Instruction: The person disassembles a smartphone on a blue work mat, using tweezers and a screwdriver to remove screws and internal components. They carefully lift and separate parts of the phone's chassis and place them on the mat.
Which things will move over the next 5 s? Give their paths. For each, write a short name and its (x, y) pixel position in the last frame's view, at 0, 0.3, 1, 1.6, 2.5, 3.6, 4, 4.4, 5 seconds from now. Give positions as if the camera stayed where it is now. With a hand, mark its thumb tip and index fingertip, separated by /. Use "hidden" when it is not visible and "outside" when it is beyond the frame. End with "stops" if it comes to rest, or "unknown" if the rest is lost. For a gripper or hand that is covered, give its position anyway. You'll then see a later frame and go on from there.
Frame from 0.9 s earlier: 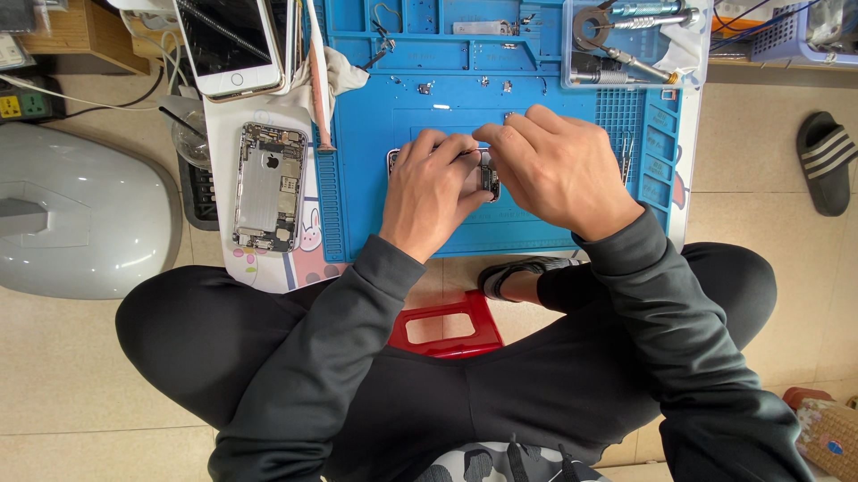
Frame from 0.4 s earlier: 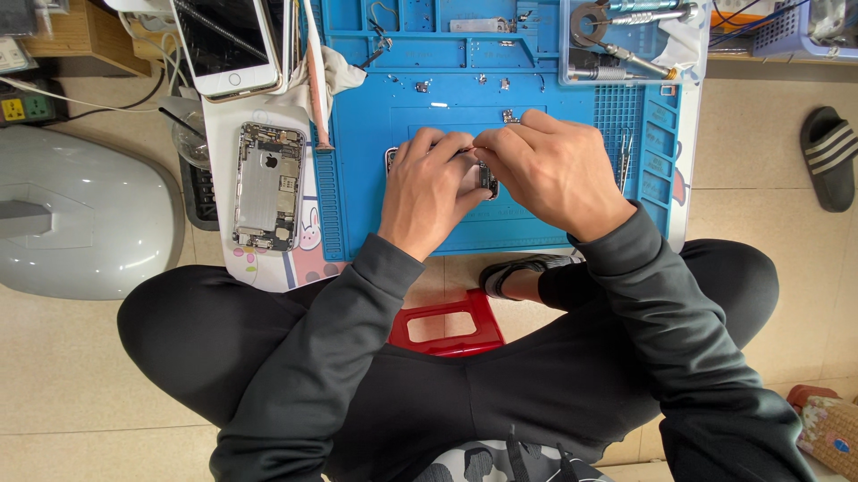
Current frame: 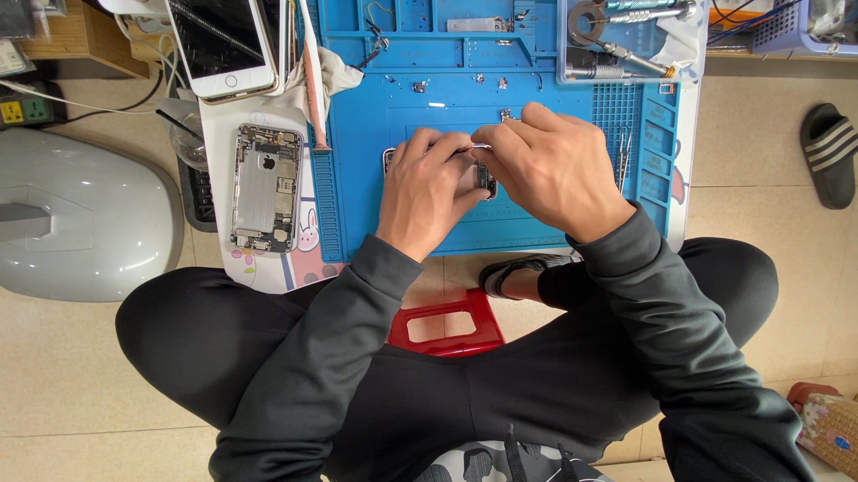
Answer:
metal tweezers: (623, 161) (623, 161) (623, 161) (623, 161) (623, 161) (623, 161) (632, 177) (648, 149) (693, 118)
silver precision screwdriver: (477, 146) hidden hidden hidden (697, 36) (646, 38) stops
left hand: (482, 192)/(470, 163) (481, 193)/(472, 161) (482, 193)/(471, 163) (484, 192)/(472, 160) (479, 199)/(480, 175) (463, 208)/(460, 171) stops
right hand: (484, 146)/(486, 141) (490, 142)/(480, 142) (486, 148)/(482, 146) (488, 152)/(487, 137) (679, 38)/(696, 16) (649, 96)/(646, 101) (619, 180)/(625, 152) (647, 148)/(619, 147) (648, 117)/(635, 117)

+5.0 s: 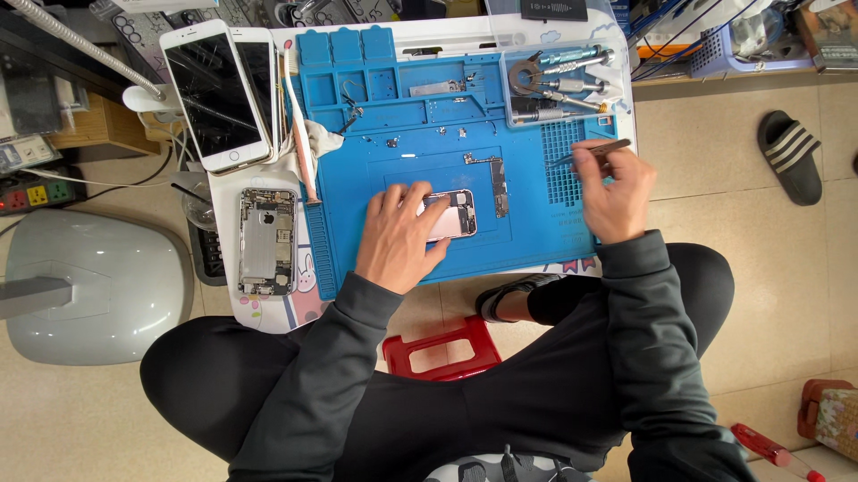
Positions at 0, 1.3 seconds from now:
metal tweezers: (593, 151) (576, 139)
right hand: (581, 148)/(572, 149) (560, 135)/(554, 136)

